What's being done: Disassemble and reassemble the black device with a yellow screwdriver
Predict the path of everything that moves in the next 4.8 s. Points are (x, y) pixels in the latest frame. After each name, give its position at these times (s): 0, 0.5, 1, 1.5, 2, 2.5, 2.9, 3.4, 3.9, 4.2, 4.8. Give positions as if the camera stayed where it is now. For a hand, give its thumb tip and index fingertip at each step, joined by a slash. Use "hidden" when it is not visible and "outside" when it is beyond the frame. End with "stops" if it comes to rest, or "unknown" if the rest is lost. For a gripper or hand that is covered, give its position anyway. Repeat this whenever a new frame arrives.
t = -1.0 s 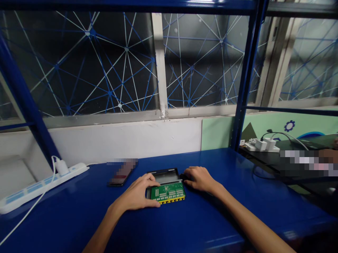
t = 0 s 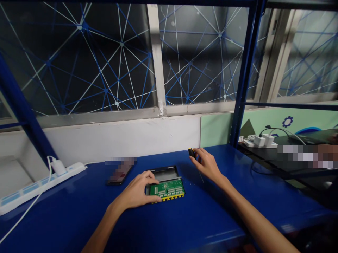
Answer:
yellow and black screwdriver: (196, 160) (198, 157) (195, 159) (193, 159) (176, 153) (174, 157) (174, 157) (173, 158) (173, 157) (173, 158) (168, 164)
left hand: (161, 201)/(161, 185) (162, 202)/(161, 184) (162, 203)/(161, 185) (165, 194)/(164, 183) (172, 187)/(172, 181) (169, 185)/(170, 187) (168, 183)/(169, 185) (168, 183)/(169, 185) (168, 182)/(168, 185) (168, 183)/(168, 186) (169, 187)/(171, 186)
right hand: (192, 156)/(191, 153) (194, 153)/(194, 148) (193, 154)/(193, 150) (192, 155)/(192, 151) (175, 148)/(177, 143) (174, 151)/(175, 148) (174, 151)/(175, 147) (173, 153)/(175, 148) (174, 152)/(176, 147) (173, 154)/(175, 148) (167, 163)/(167, 155)

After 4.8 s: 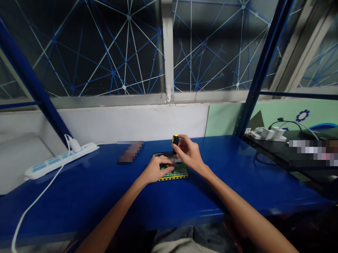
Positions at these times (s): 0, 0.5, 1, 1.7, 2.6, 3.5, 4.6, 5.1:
right hand: (174, 146)/(175, 140) (172, 150)/(172, 142) (172, 151)/(172, 143) (171, 157)/(169, 140) (171, 156)/(169, 141) (168, 157)/(169, 140) stops

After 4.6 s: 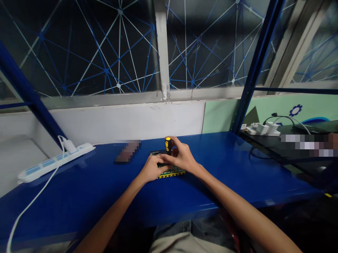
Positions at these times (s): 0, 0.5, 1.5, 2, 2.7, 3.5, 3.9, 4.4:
yellow and black screwdriver: (169, 148) (169, 148) (170, 148) (170, 148) (170, 148) (195, 135) (189, 140) (188, 141)
left hand: (172, 166)/(173, 167) (172, 166)/(174, 168) (173, 165)/(175, 165) (173, 165)/(176, 166) (172, 165)/(174, 168) (176, 177)/(176, 163) unknown
right hand: (163, 156)/(165, 140) (164, 154)/(165, 140) (169, 151)/(168, 135) (168, 152)/(167, 137) (166, 152)/(167, 137) (193, 133)/(193, 123) (185, 139)/(184, 129) (185, 140)/(184, 130)

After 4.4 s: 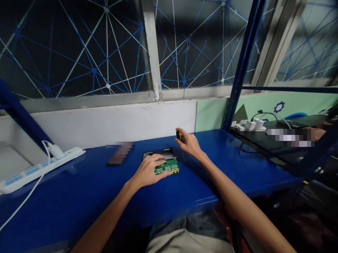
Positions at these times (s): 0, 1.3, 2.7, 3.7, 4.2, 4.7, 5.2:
yellow and black screwdriver: (181, 140) (173, 140) (173, 140) (175, 137) (174, 139) (171, 140) (173, 141)
left hand: (170, 173)/(169, 163) (167, 164)/(167, 166) (168, 163)/(167, 166) (164, 160)/(166, 163) stops
right hand: (177, 140)/(176, 129) (170, 138)/(173, 127) (170, 138)/(174, 126) (171, 137)/(175, 124) (171, 140)/(171, 126) (171, 142)/(169, 129) (172, 142)/(169, 127)

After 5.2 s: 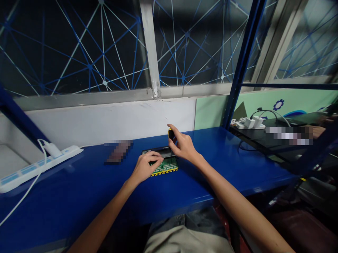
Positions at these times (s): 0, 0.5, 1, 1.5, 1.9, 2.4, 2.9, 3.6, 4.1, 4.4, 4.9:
left hand: (162, 159)/(165, 161) (163, 160)/(165, 162) (163, 161)/(165, 165) (163, 162)/(165, 164) (163, 155)/(165, 160) (159, 149)/(162, 152) (155, 144)/(159, 146) (156, 150)/(159, 153) (160, 153)/(162, 156) stops
right hand: (170, 141)/(168, 125) (169, 142)/(168, 128) (169, 142)/(167, 126) (170, 143)/(166, 128) (170, 142)/(167, 127) (169, 145)/(167, 132) (169, 143)/(169, 130) (162, 138)/(163, 129) (167, 139)/(166, 129) stops

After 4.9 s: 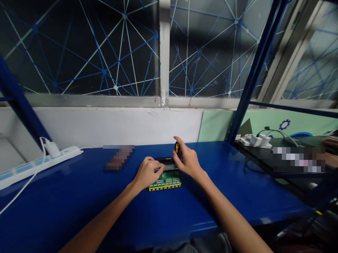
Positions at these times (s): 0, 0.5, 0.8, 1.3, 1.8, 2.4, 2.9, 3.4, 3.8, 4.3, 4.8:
yellow and black screwdriver: (177, 151) (176, 152) (177, 151) (177, 152) (177, 152) (177, 152) (180, 149) (183, 146) (182, 147) (183, 147) (181, 148)
right hand: (175, 153)/(175, 138) (173, 153)/(174, 138) (174, 153)/(174, 138) (174, 153)/(175, 138) (175, 154)/(176, 138) (173, 155)/(176, 138) (176, 151)/(181, 136) (180, 146)/(190, 134) (179, 147)/(188, 135) (179, 147)/(188, 135) (176, 150)/(186, 136)

